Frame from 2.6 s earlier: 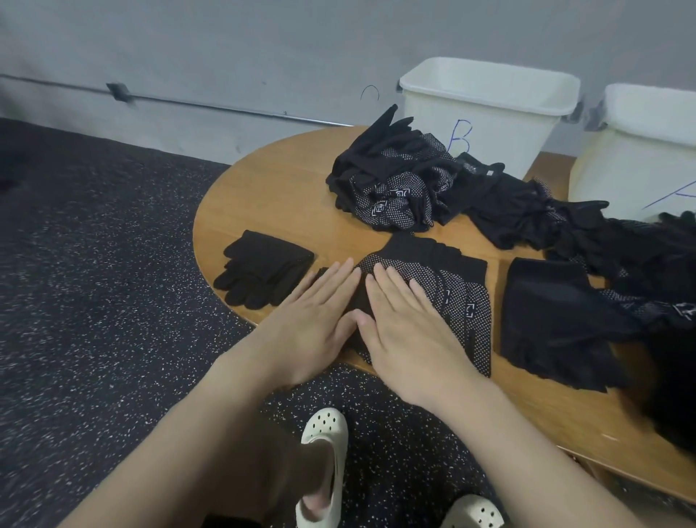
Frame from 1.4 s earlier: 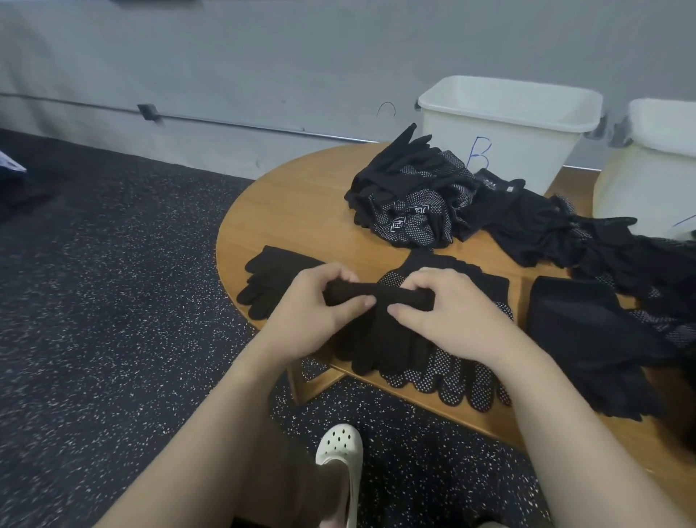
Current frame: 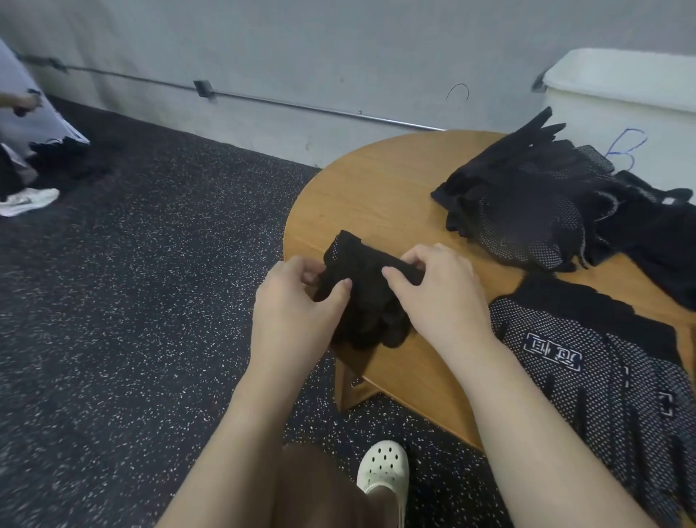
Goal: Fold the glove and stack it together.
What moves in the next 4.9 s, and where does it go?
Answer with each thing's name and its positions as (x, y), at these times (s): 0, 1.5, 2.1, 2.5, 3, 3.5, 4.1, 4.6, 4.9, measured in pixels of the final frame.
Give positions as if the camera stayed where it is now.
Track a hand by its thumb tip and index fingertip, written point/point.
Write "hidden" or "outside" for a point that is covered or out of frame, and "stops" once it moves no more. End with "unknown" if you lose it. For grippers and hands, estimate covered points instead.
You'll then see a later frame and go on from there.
black knit glove: (364, 292) (360, 291) (375, 292) (382, 278) (387, 276) stops
black 5.11 fingerless glove: (500, 163) (500, 163) (500, 163) (500, 163) (500, 163) (490, 168) (475, 183) (495, 167) (551, 98)
left hand: (347, 278)/(327, 269) (333, 248)/(333, 237) (341, 279)/(326, 241) (399, 287)/(392, 247) (410, 279)/(401, 243) (410, 283)/(399, 247) (411, 290)/(402, 257) stops
right hand: (385, 264)/(397, 272) (349, 321)/(361, 257) (361, 335)/(414, 264) (517, 281)/(512, 234) (470, 175)/(476, 135) (518, 153)/(504, 160) (468, 189)/(470, 166) (505, 122)/(505, 139) (612, 4)/(585, 38)

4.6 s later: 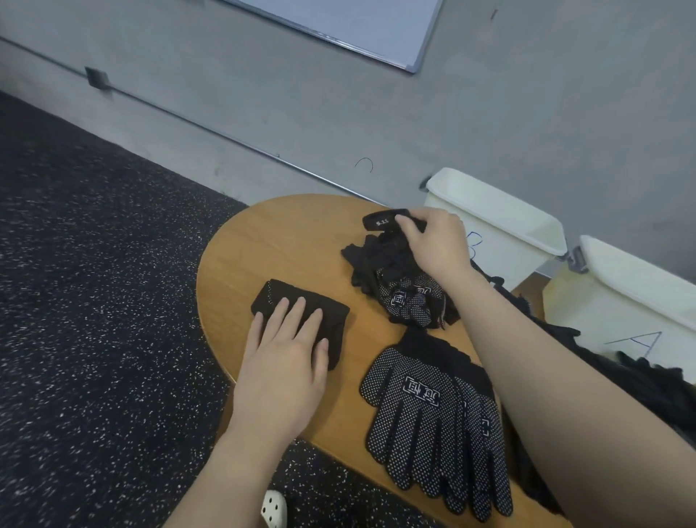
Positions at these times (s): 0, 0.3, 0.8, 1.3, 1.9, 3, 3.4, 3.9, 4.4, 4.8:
black 5.11 fingerless glove: (391, 242) (435, 206) (493, 316) (443, 404) (440, 395) (578, 455) (568, 450) (555, 449) (560, 440) (549, 435)
left hand: (322, 336)/(317, 305) (321, 339)/(315, 306) (427, 335)/(401, 288) (427, 373)/(435, 373) (413, 360)/(425, 351) (541, 413)/(530, 434) (547, 399)/(534, 398) (529, 413)/(539, 383) (540, 421)/(535, 376) (542, 393)/(537, 373)
right hand: (401, 214)/(400, 224) (466, 166)/(451, 179) (557, 235)/(531, 273) (471, 377)/(451, 382) (514, 399)/(503, 405) (620, 424)/(611, 422) (600, 435)/(594, 418) (573, 442)/(568, 394) (556, 438)/(591, 404) (558, 424)/(587, 403)

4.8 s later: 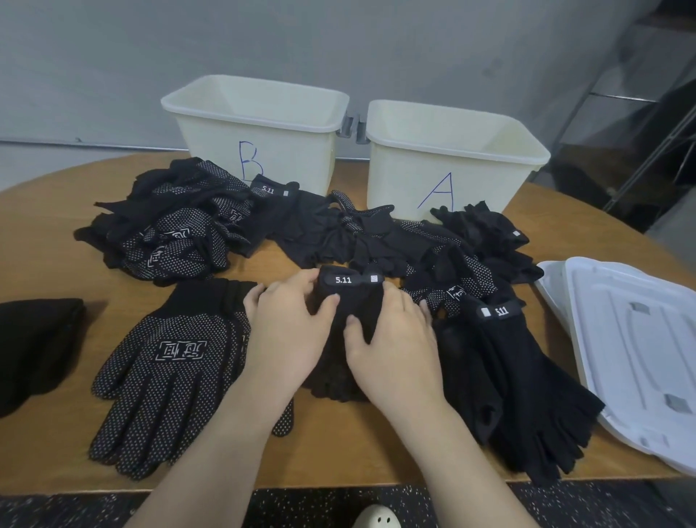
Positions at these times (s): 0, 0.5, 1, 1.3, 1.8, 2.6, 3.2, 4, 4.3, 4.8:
black 5.11 fingerless glove: (343, 330) (349, 327) (336, 324) (303, 313) (196, 309) (253, 349) (591, 397) (514, 370) (514, 378) (497, 393)
left hand: (334, 289)/(329, 269) (349, 299)/(326, 240) (317, 277)/(339, 262) (275, 274)/(298, 248) (162, 321)/(181, 260) (185, 322)/(209, 275) (563, 451)/(527, 371) (473, 375)/(476, 386) (479, 384)/(466, 400) (468, 382)/(469, 410)
right hand: (351, 314)/(385, 277) (357, 296)/(389, 270) (341, 283)/(380, 248) (316, 285)/(340, 259) (216, 297)/(202, 277) (272, 260)/(224, 266) (624, 307)/(590, 335) (520, 294)/(511, 313) (512, 300)/(514, 274) (466, 352)/(453, 295)

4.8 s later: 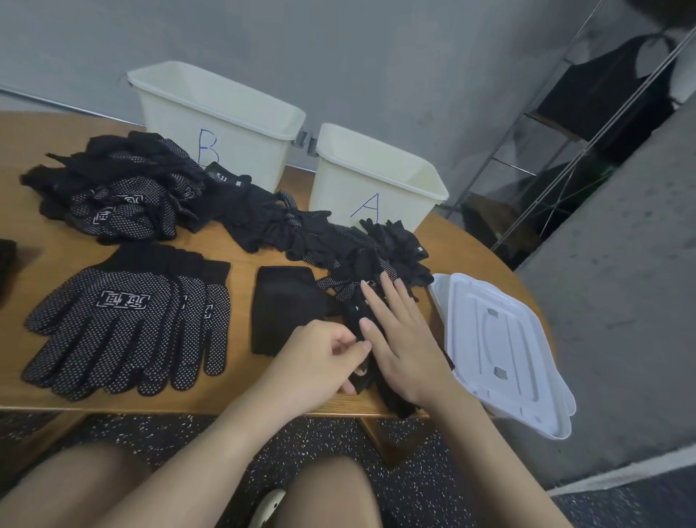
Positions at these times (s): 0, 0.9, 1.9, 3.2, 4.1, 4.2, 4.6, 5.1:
black 5.11 fingerless glove: (386, 354) (383, 339) stops
black glove with white grip dots: hidden hidden (82, 159) (102, 128) (23, 262) (26, 255) (123, 266) (153, 276)
left hand: (366, 340)/(364, 361) (253, 337)/(271, 343) (23, 253)/(34, 235) (70, 262)/(82, 259) outside/(45, 242) outside/(51, 264) (135, 261)/(165, 249) (89, 266)/(136, 263)
right hand: (367, 318)/(365, 280) (357, 299)/(362, 258) (93, 192)/(104, 163) (129, 11)/(162, 76) (123, 245)/(118, 237) (96, 255)/(86, 246) (116, 233)/(134, 253) (179, 229)/(166, 236)

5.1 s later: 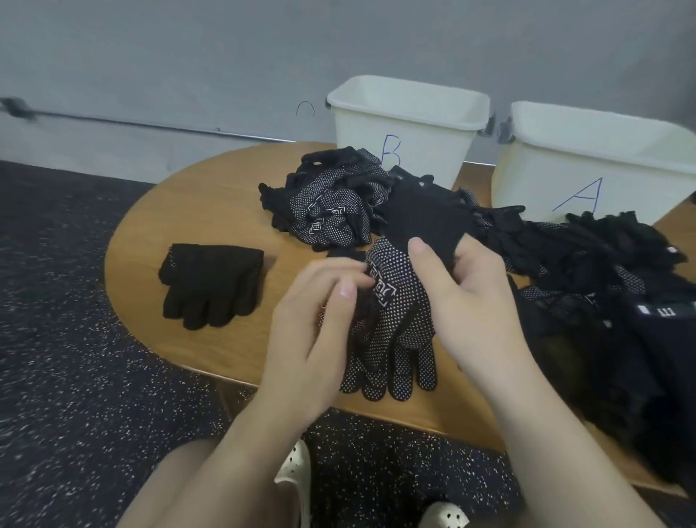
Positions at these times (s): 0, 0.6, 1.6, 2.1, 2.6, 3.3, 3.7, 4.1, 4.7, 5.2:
black glove with white grip dots: (397, 288) (334, 323) (305, 306) (313, 308) (314, 310) (326, 316) (329, 319) (329, 318) (326, 317) (333, 316)
left hand: (344, 277)/(371, 273) (308, 310)/(290, 333) (277, 297)/(275, 299) (277, 301)/(272, 294) (280, 304)/(282, 289) (335, 327)/(328, 272) (351, 371)/(326, 281) (334, 361)/(331, 303) (342, 383)/(332, 377) (347, 328)/(337, 271)
right hand: (414, 239)/(402, 247) (374, 266)/(364, 291) (336, 261)/(356, 281) (347, 267)/(360, 281) (349, 262)/(353, 257) (338, 302)/(334, 264) (345, 302)/(339, 263) stops

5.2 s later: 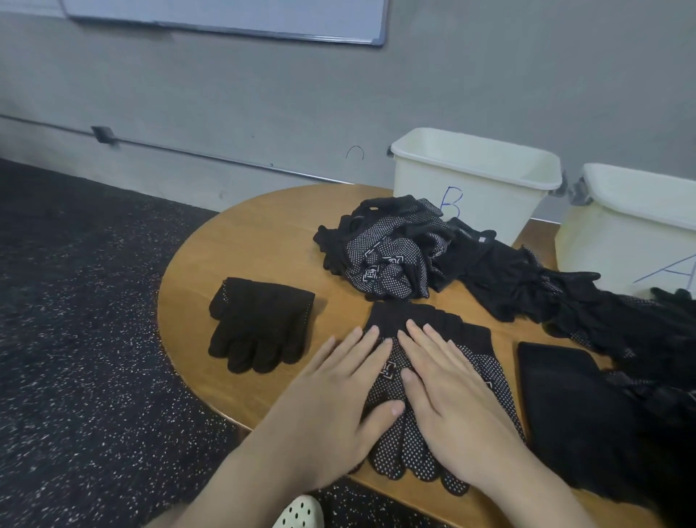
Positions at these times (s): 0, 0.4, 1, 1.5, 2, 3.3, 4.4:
black glove with white grip dots: (391, 381) (365, 382) stops
black glove with white grip dots: (388, 261) (388, 261) (388, 261) (374, 257) (409, 190) (409, 379) (459, 385)
left hand: (405, 397)/(396, 327) (393, 421)/(373, 334) (353, 333)/(334, 284) (350, 336)/(334, 300) (344, 331)/(334, 302) (371, 314)/(384, 338) (433, 385)/(465, 371)
right hand: (405, 363)/(399, 317) (402, 362)/(401, 314) (366, 258)/(369, 243) (362, 241)/(364, 248) (420, 144)/(414, 152) (442, 347)/(429, 356) (453, 331)/(471, 367)

